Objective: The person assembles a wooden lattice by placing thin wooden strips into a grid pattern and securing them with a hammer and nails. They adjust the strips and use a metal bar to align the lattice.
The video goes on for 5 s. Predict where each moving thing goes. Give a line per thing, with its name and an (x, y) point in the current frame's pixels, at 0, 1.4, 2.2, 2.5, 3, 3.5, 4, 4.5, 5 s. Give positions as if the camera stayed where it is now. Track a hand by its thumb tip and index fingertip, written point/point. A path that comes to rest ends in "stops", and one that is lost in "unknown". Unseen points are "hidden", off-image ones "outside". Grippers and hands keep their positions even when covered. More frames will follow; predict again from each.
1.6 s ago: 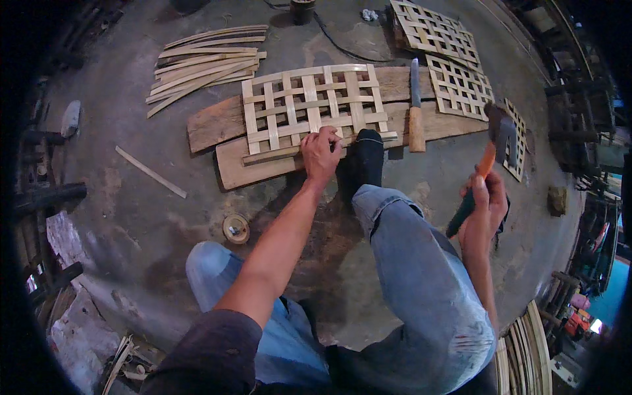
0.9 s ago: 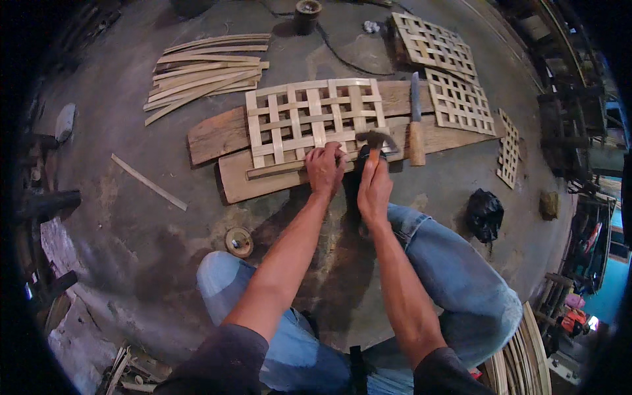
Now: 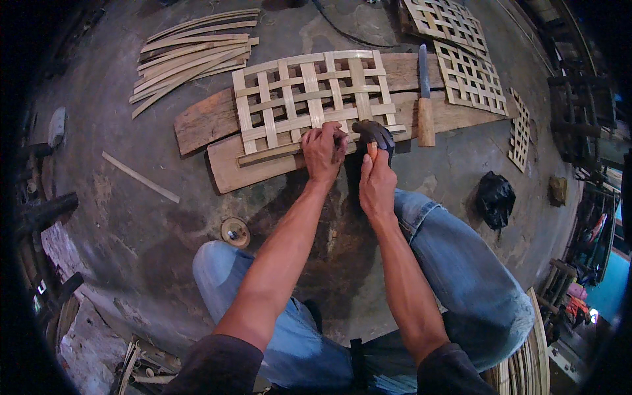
claw hammer with orange and green handle: (372, 153) (378, 153) (375, 159) (365, 153) (369, 156) (371, 168) (361, 158) (361, 161) (367, 162)
left hand: (343, 140)/(337, 126) (314, 142)/(304, 117) stops
right hand: (367, 156)/(373, 157) (369, 155)/(375, 154) (368, 159)/(372, 156) (360, 159)/(363, 158) (363, 160)/(367, 161) (362, 168)/(369, 160) (359, 160)/(363, 156) (358, 165)/(365, 161) (363, 162)/(370, 157)

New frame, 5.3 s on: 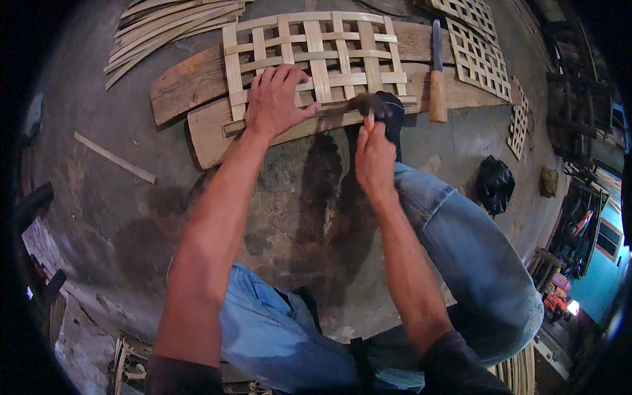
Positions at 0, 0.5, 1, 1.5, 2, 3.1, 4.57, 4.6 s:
claw hammer with orange and green handle: (369, 125) (379, 120) (482, 89) (415, 191) stops
woven wooden lattice panel: (317, 68) (315, 70) (320, 63) (326, 63) (325, 55) (343, 63) (329, 67) (329, 68)
left hand: (312, 105)/(303, 80) (310, 108)/(302, 81) (310, 103)/(300, 78) (307, 103)/(300, 77) (285, 88)/(280, 70) (323, 87)/(324, 76) (391, 103)/(387, 96) (391, 104)/(387, 97)
right hand: (364, 130)/(372, 130) (370, 122)/(378, 126) (464, 81)/(472, 94) (405, 193)/(412, 189) (484, 193)/(485, 191) (496, 193)/(494, 192) (420, 125)/(419, 119) (422, 125)/(422, 119)

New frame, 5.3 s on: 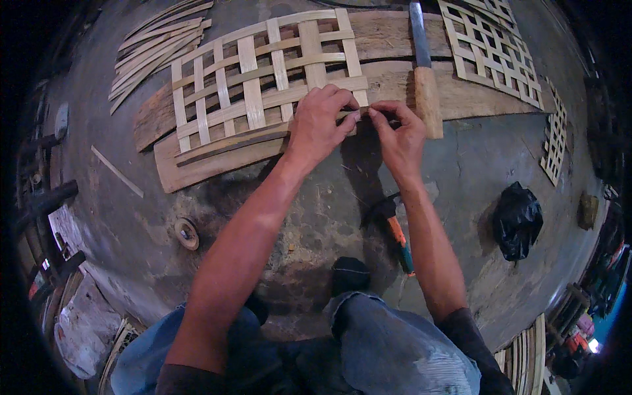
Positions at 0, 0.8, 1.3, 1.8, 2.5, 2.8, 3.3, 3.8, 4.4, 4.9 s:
claw hammer with orange and green handle: (397, 232) (397, 232) (397, 232) (397, 232) (394, 225) (403, 222) (407, 131) (400, 130) (430, 140) (434, 211)
left hand: (355, 116)/(350, 107) (356, 117)/(351, 107) (356, 117)/(352, 106) (357, 114)/(356, 92) (360, 109)/(356, 89) (363, 109)/(358, 90) (359, 110)/(355, 90) (357, 113)/(351, 89) (357, 113)/(349, 85) (334, 115)/(330, 105)
right hand: (373, 111)/(375, 107) (371, 112)/(373, 106) (371, 118)/(372, 107) (375, 119)/(374, 108) (394, 229)/(404, 218) (400, 223)/(406, 216) (399, 127)/(397, 130) (395, 122)/(394, 123) (418, 138)/(413, 139) (424, 215)/(422, 202)

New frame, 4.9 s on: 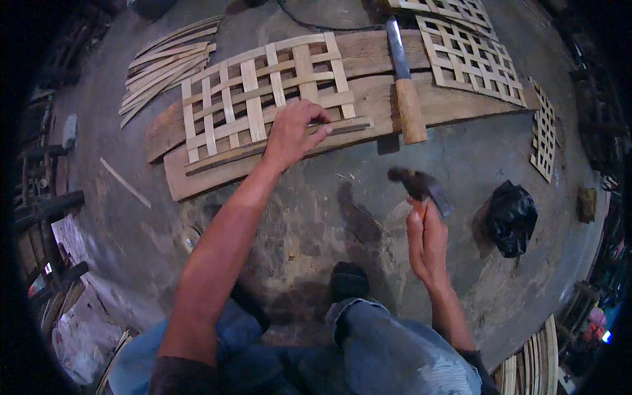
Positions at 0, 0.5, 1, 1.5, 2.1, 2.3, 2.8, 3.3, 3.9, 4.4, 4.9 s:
claw hammer with orange and green handle: (420, 205) (389, 121) (388, 122) (397, 108) (387, 137) (405, 143) (402, 120) (387, 127) (387, 217) (381, 217) (381, 217)
woven wooden lattice panel: (267, 99) (259, 92) (260, 89) (256, 93) (258, 94) (256, 95) (251, 98) (251, 102) (219, 116) stops
left hand: (327, 130)/(323, 120) (329, 135)/(325, 125) (329, 135)/(325, 123) (327, 133)/(322, 124) (331, 133)/(327, 124) (329, 134)/(325, 125) (327, 134)/(323, 125) (329, 133)/(324, 122) (401, 177)/(400, 166) (487, 343)/(490, 339) (331, 137)/(337, 127)
right hand: (412, 212)/(410, 202) (384, 136)/(392, 133) (384, 134)/(389, 123) (386, 127)/(394, 114) (383, 149)/(386, 142) (387, 149)/(387, 139) (387, 134)/(391, 138) (373, 130)/(384, 133) (382, 217)/(386, 204) (364, 272)/(344, 262) (420, 267)/(398, 268)

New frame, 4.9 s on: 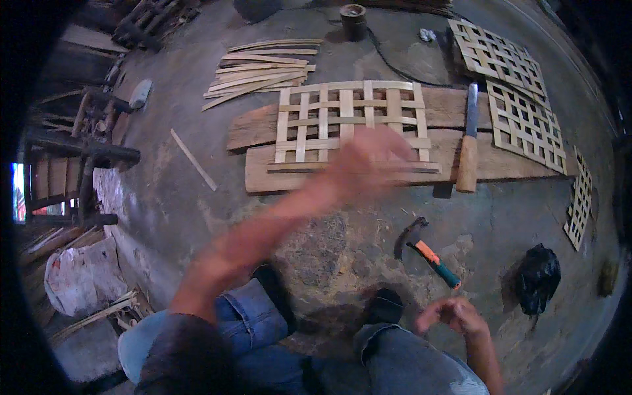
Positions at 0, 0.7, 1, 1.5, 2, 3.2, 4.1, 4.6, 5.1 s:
claw hammer with orange and green handle: (428, 253) (428, 253) (428, 253) (428, 253) (428, 253) (418, 251) (433, 109) (414, 103) (429, 98)
woven wooden lattice panel: (352, 124) (340, 127) (339, 127) (336, 125) (329, 119) (332, 159) (326, 157) (331, 151) (330, 146)
left hand: (402, 170)/(408, 163) (265, 132)/(267, 136) (267, 134)/(269, 136) (271, 134)/(271, 136) (258, 133)/(259, 131) (252, 130)/(252, 125) (386, 111)/(385, 104) (381, 122)/(379, 115) (381, 121)/(378, 115)
right hand: (449, 297)/(429, 297) (414, 137)/(420, 142) (414, 139)/(418, 143) (416, 137)/(421, 144) (423, 137)/(429, 142) (413, 254)/(417, 241) (431, 116)/(438, 115) (412, 112)/(420, 110) (426, 111)/(434, 110)

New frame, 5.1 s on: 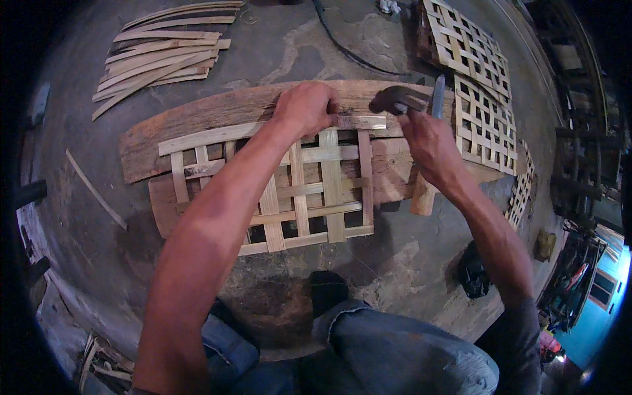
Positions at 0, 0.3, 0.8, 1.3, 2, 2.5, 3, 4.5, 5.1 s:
claw hammer with orange and green handle: (410, 112) (410, 122) (412, 163) (391, 209) (404, 207) (395, 178) (324, 177) (340, 176) (282, 194)
woven wooden lattice panel: (276, 186) (276, 186) (275, 182) (271, 192) (272, 221) stops
left hand: (332, 121)/(329, 112) (332, 119)/(326, 110) (327, 111)/(321, 103) (256, 129)/(255, 122) (264, 169)/(258, 158) (264, 168)/(257, 160) (269, 166)/(265, 158) (185, 125)/(181, 109) (204, 179)/(198, 168)
right hand: (400, 125)/(407, 122) (391, 132)/(398, 127) (394, 170)/(400, 170) (366, 208)/(379, 205) (392, 205)/(396, 191) (384, 182)/(392, 176) (325, 181)/(323, 165) (340, 182)/(335, 169) (280, 203)/(278, 183)

